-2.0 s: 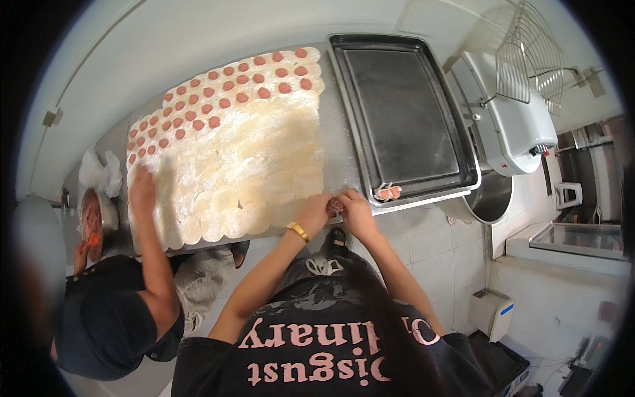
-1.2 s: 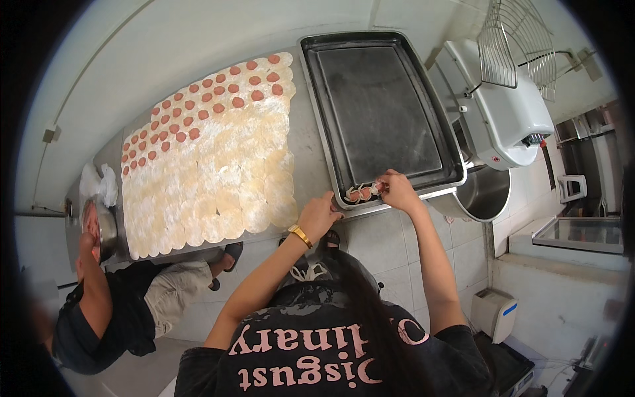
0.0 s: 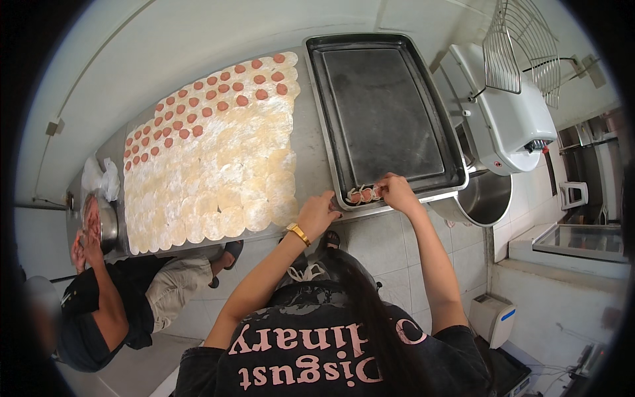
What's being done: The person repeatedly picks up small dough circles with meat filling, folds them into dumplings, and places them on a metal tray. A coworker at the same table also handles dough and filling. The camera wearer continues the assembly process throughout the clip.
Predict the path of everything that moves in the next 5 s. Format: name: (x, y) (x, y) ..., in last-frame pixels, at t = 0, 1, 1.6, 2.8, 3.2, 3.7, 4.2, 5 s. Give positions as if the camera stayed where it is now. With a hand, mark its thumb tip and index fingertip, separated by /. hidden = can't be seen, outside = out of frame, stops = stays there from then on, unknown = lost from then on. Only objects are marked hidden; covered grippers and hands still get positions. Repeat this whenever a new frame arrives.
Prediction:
dough wrapper with meat filling (dumpling): (160, 106) (160, 106) (160, 106) (160, 106) (160, 106) (160, 106) (160, 106) (178, 101)
left hand: (338, 214)/(332, 196) (331, 214)/(326, 196) (327, 215)/(321, 198) (332, 217)/(325, 200) (331, 218)/(326, 200) (324, 217)/(318, 199) (204, 150)/(202, 148) (174, 103)/(171, 107)
right hand: (382, 190)/(377, 186) (389, 191)/(377, 186) (387, 191)/(378, 181) (389, 190)/(373, 186) (387, 192)/(371, 183) (387, 192)/(373, 187) (401, 177)/(388, 168) (347, 158)/(353, 155)

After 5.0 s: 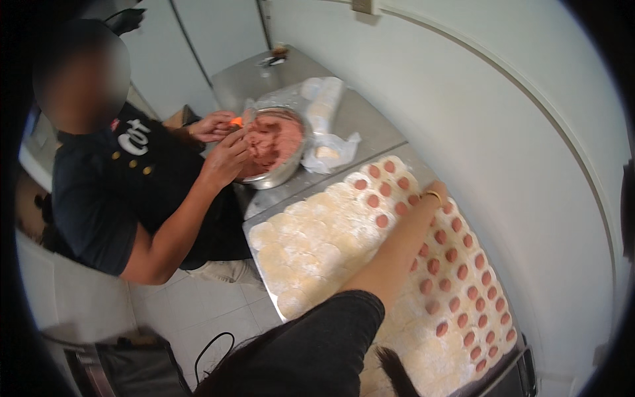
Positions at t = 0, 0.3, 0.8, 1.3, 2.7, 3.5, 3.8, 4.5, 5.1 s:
dough wrapper with meat filling (dumpling): (447, 206) (450, 192) (440, 372) outside outside stops
left hand: (444, 202)/(437, 196) (445, 179)/(451, 181) (440, 353)/(449, 355) outside outside outside outside stops

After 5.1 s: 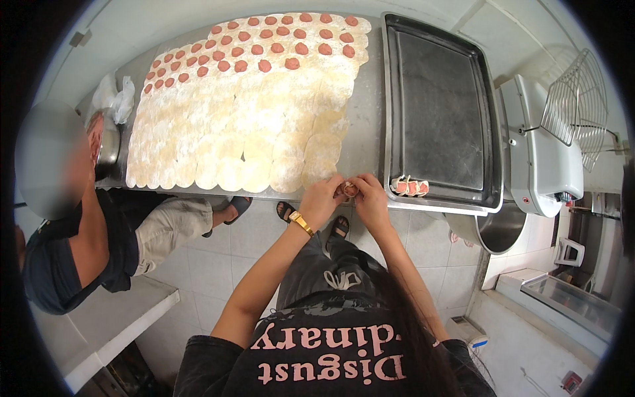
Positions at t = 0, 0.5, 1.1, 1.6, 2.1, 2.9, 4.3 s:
dough wrapper with meat filling (dumpling): (347, 190) (342, 191) (433, 187) (431, 189) stops
dough wrapper with meat filling (dumpling): (216, 30) (216, 30) (216, 30) (216, 30) (216, 30) (216, 30) (230, 28)
left hand: (342, 198)/(341, 186) (336, 197)/(334, 187) (369, 204)/(369, 185) (375, 203)/(373, 181) (372, 199)/(371, 176) (313, 67)/(304, 50) (212, 24)/(219, 21)
right hand: (359, 195)/(351, 179) (349, 193)/(343, 181) (435, 191)/(432, 178) (434, 192)/(426, 178) (430, 190)/(419, 178) (431, 127)/(423, 109) (360, 135)/(356, 122)

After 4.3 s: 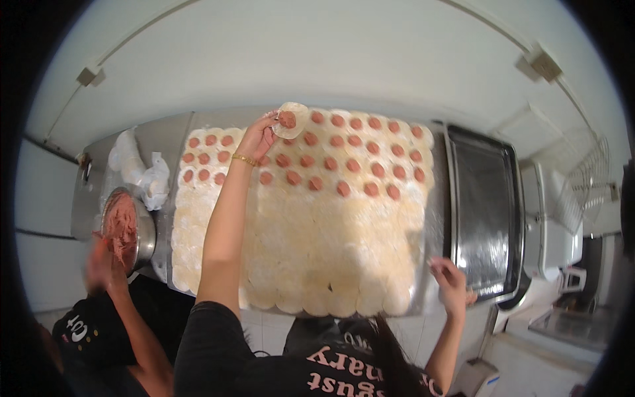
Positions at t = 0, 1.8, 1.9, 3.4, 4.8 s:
dough wrapper with meat filling (dumpling): (289, 120) (409, 301) (409, 301) (406, 299) hidden
left hand: (273, 116)/(281, 112) (406, 312)/(406, 302) (405, 311)/(406, 301) (407, 308)/(403, 299) (416, 276)/(415, 271)
right hand: (435, 272)/(432, 260) (417, 304)/(418, 295) (418, 304)/(419, 295) (417, 301)/(414, 295) (420, 273)/(417, 262)

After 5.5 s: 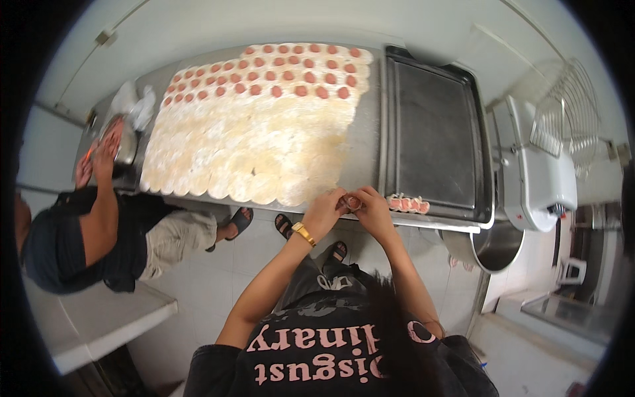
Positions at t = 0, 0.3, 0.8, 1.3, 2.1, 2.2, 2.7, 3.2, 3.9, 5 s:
dough wrapper with meat filling (dumpling): (352, 202) (433, 191) (431, 207) stops
dough wrapper with meat filling (dumpling): (250, 51) (250, 51) (250, 51) (250, 51) (250, 51) (250, 51) (250, 51) (240, 56) (245, 43) (340, 199)
left hand: (347, 208)/(346, 195) (355, 210)/(354, 193) (343, 219)/(342, 205) (338, 219)/(339, 207) (330, 219)/(331, 207) (329, 220)/(329, 207) (288, 162)/(288, 150) (243, 59)/(241, 59) (237, 44)/(244, 42) (329, 198)/(332, 190)
right hand: (357, 207)/(351, 195) (427, 198)/(428, 184) (435, 211)/(430, 200) (435, 213)/(427, 201) (438, 211)/(429, 201) (437, 212)/(429, 202) (444, 211)/(436, 195) (448, 222)/(444, 210) (420, 186)/(418, 174) (355, 201)/(353, 197)

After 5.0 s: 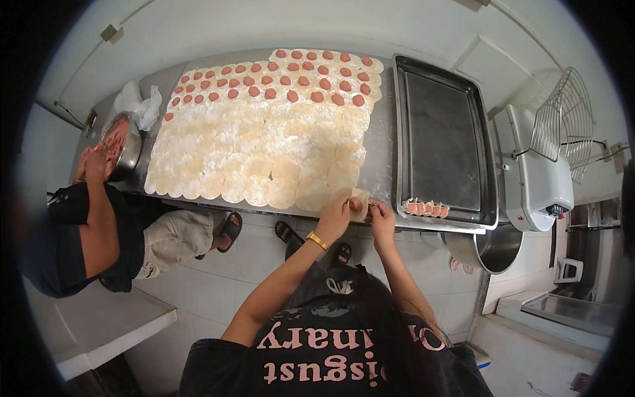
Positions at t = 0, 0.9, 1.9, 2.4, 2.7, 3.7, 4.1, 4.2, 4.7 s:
left hand: (345, 203)/(347, 196) (349, 208)/(344, 201) (356, 222)/(356, 207) (361, 220)/(354, 211) (360, 219)/(355, 207) stops
right hand: (369, 207)/(366, 202) (365, 208)/(365, 197) (371, 217)/(367, 205) stops

